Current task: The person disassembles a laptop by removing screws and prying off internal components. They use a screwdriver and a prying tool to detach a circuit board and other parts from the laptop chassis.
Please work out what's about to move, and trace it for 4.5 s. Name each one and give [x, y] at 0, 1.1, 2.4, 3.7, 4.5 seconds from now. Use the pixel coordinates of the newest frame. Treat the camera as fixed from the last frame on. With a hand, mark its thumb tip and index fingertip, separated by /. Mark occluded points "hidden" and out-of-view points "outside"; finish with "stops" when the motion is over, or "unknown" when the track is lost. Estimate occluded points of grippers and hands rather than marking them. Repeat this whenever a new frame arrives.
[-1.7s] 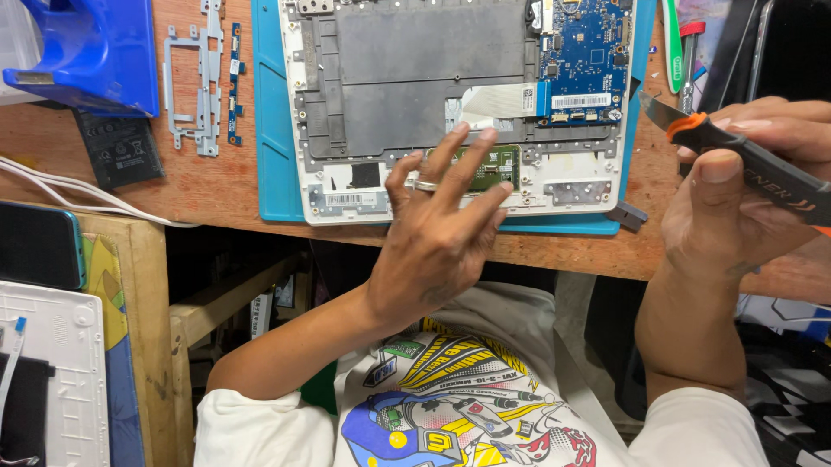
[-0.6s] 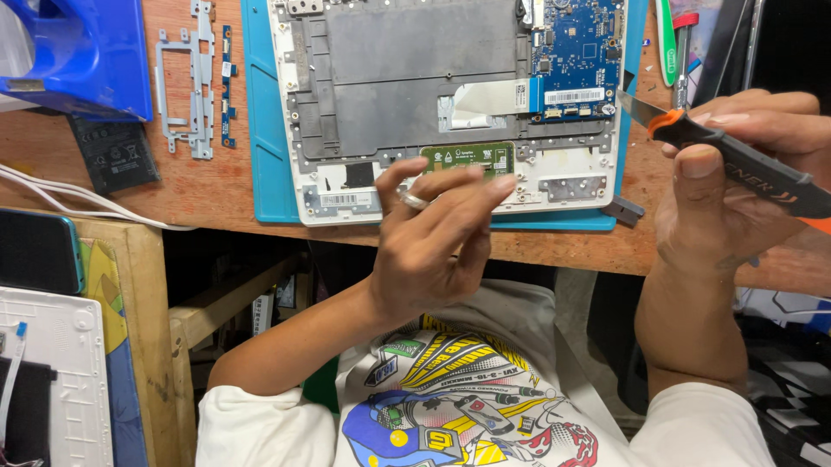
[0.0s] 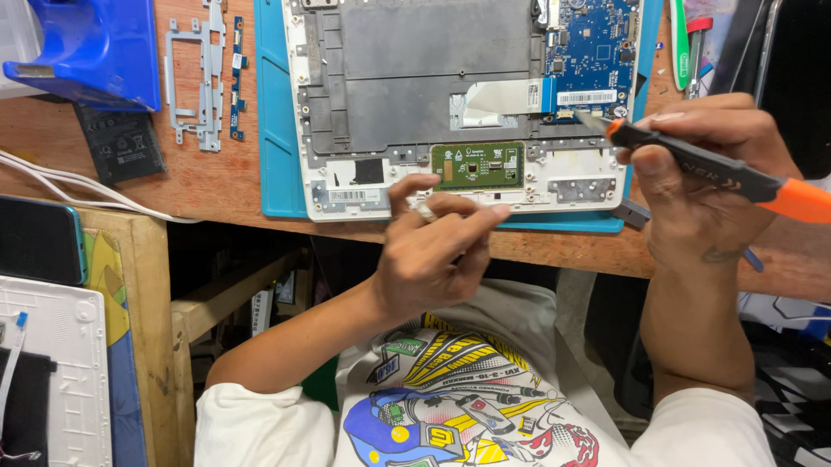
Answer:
orange and black utility knife: [708, 166] [555, 84] [498, 54] [522, 75] [490, 46]
left hand: [478, 223]/[505, 203] [367, 168]/[371, 151] stops
right hand: [639, 158]/[666, 132] [512, 128]/[527, 94] [480, 111]/[481, 36] [488, 119]/[507, 79] [480, 85]/[486, 59]

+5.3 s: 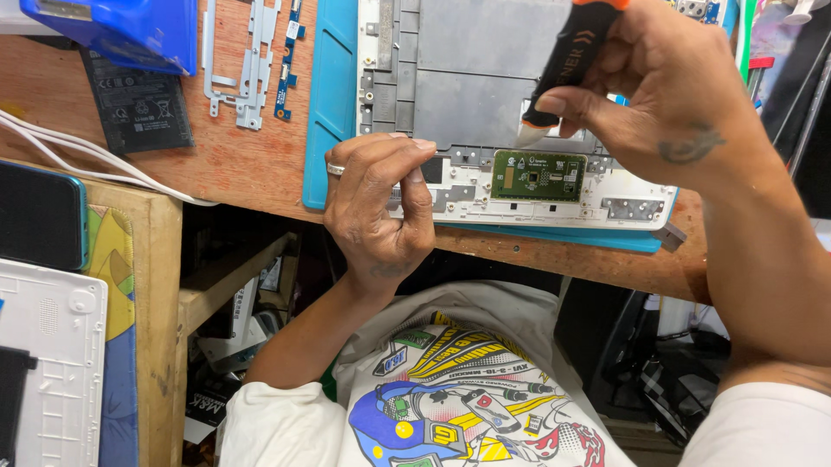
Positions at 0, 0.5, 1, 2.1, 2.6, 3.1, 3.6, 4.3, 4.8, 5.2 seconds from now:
orange and black utility knife: [573, 54] [610, 74] [601, 84] [586, 62] [575, 61] [573, 58] [578, 63] [809, 117] [743, 145] [711, 150]
white ribbon cable with blue tab: [550, 104] [550, 104] [550, 104] [550, 104] [550, 104] [550, 104] [550, 104] [550, 104] [550, 104] [566, 109]
left hand: [411, 167]/[425, 149] [412, 163]/[424, 148] [413, 166]/[424, 148] [411, 161]/[423, 147] [331, 209]/[321, 174] [348, 200]/[350, 174] [349, 179]/[360, 163] [408, 203]/[398, 170] [532, 161]/[538, 142] [583, 132]/[588, 93]
right hand: [550, 101]/[571, 47] [560, 119]/[595, 76] [554, 127]/[596, 84] [549, 105]/[574, 56] [546, 91]/[563, 50] [552, 90]/[570, 54] [556, 92]/[575, 50] [747, 141]/[786, 108] [705, 157]/[790, 72] [674, 162]/[714, 108]

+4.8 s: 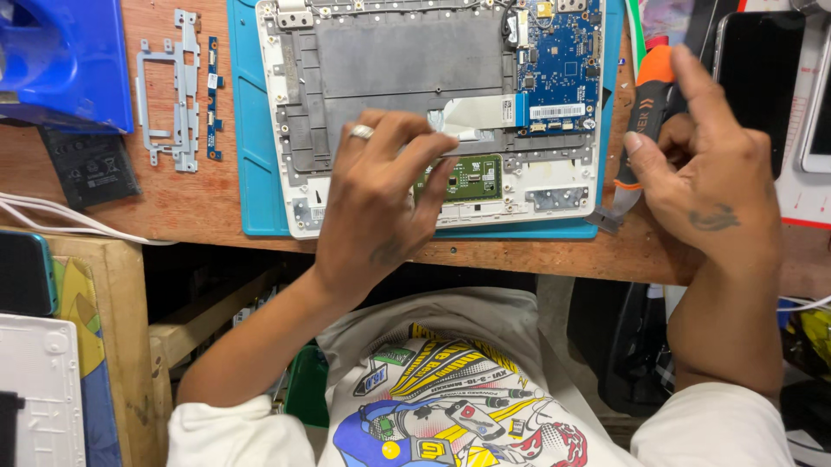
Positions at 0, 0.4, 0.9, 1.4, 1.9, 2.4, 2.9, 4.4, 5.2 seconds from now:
orange and black utility knife: [645, 123] [624, 132] [623, 135] [629, 149] stops
red-capped precision screwdriver: [657, 67] [657, 67] [657, 67] [657, 67] [657, 67] [670, 59] [649, 94] [579, 112] [582, 118]
white ribbon cable with blue tab: [483, 113] [501, 112] [479, 147] [467, 135] hidden hidden hidden hidden hidden
left hand: [450, 166]/[449, 147] [504, 132]/[501, 94] [495, 158]/[474, 166] [495, 171]/[492, 158] [514, 161]/[512, 118] [522, 153]/[500, 148] [514, 122]/[515, 115] [494, 138]/[508, 128] [511, 142]/[505, 138]
right hand: [634, 139]/[691, 47] [610, 148]/[634, 91] [595, 148]/[621, 101] [626, 127]/[645, 97] [683, 52]/[696, 27] [684, 47]/[684, 16] [673, 89]/[712, 35] [552, 129]/[581, 85] [563, 140]/[589, 97]

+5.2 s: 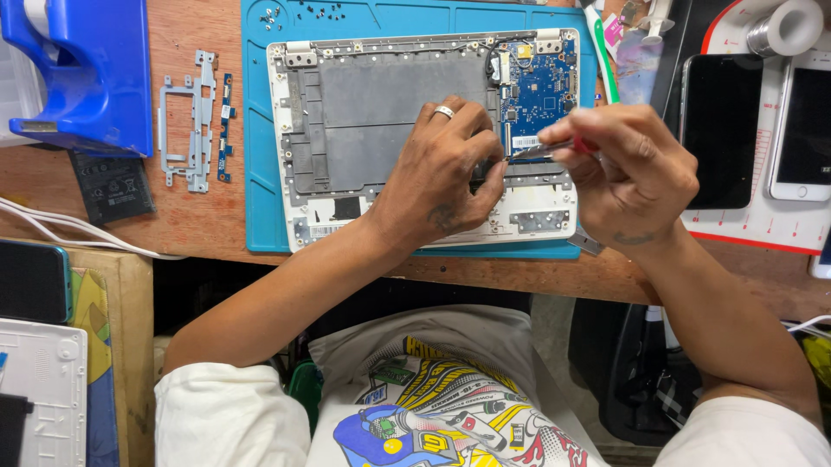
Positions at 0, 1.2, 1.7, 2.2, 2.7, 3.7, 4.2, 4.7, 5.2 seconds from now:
red-capped precision screwdriver: [556, 148] [562, 136] [556, 154] [564, 142] [571, 141] [628, 119] [631, 116] [633, 102] outside
white ribbon cable with blue tab: hidden [467, 156] [475, 170] [476, 145] [496, 137] [471, 143] stops
left hand: [499, 168]/[493, 164] [456, 127]/[494, 108] [454, 129]/[495, 134] [473, 154]/[486, 143] [509, 179]/[513, 160] unknown
right hand: [544, 166]/[564, 129] [546, 172]/[579, 114] [542, 172]/[578, 121] [550, 157]/[591, 102] [550, 159]/[604, 99] [599, 132]/[691, 69] [600, 129]/[696, 63] [601, 113]/[692, 49] [581, 22]/outside

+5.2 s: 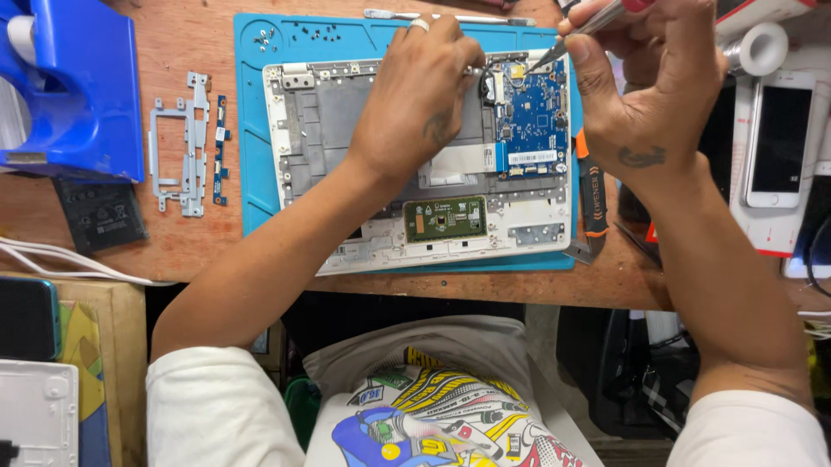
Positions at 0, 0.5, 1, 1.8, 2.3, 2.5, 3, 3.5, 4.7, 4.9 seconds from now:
red-capped precision screwdriver: [587, 26] [548, 23] [552, 18] [535, 26] [544, 33] [541, 24] [543, 29] [540, 28] [550, 29] [572, 19]
left hand: [468, 75]/[476, 67] [468, 73]/[469, 75] [443, 63]/[467, 52] [423, 49]/[449, 34] [427, 49]/[450, 36] [445, 62]/[456, 49] [484, 104]/[478, 72] [493, 108]/[488, 70] [491, 82]/[486, 65] [455, 48]/[456, 45]
right hand: [570, 46]/[613, 9] [533, 35]/outside [537, 26]/outside [509, 54]/outside [519, 35]/outside [527, 36]/outside [531, 30]/outside [526, 31]/outside [534, 34]/outside [555, 28]/[604, 1]

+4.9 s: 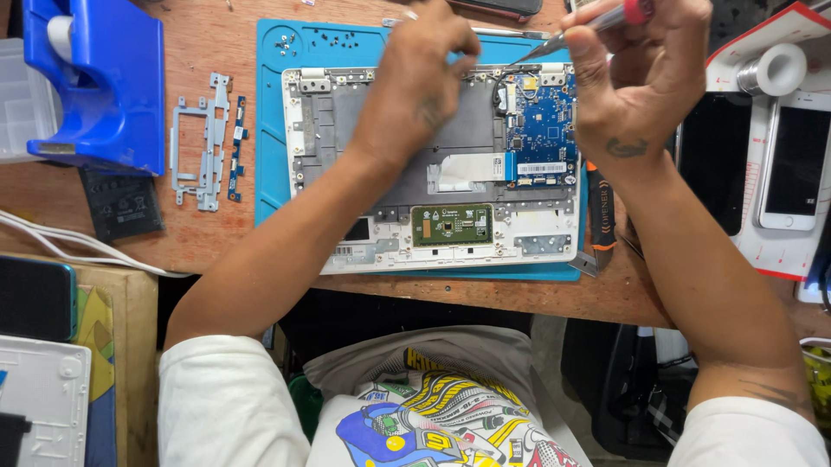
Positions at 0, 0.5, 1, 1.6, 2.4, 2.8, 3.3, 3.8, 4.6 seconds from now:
red-capped precision screwdriver: [587, 31] [595, 26] [603, 28] [599, 38] [638, 54] [628, 59] [626, 53] [616, 42] [623, 47]
left hand: [471, 56]/[472, 53] [402, 33]/[414, 28] outside [403, 7]/[402, 7] [419, 17]/[426, 11] [423, 14]/[429, 13] [424, 11]/[432, 9] [427, 11]/[433, 11] [444, 25]/[449, 24]
right hand: [570, 39]/[621, 14] [597, 30]/[643, 7] [628, 23]/[643, 11] [595, 42]/[609, 29] [625, 58]/[668, 29] [605, 65]/[661, 23] [593, 68]/[649, 12] [591, 46]/[625, 19] [619, 45]/[647, 15]

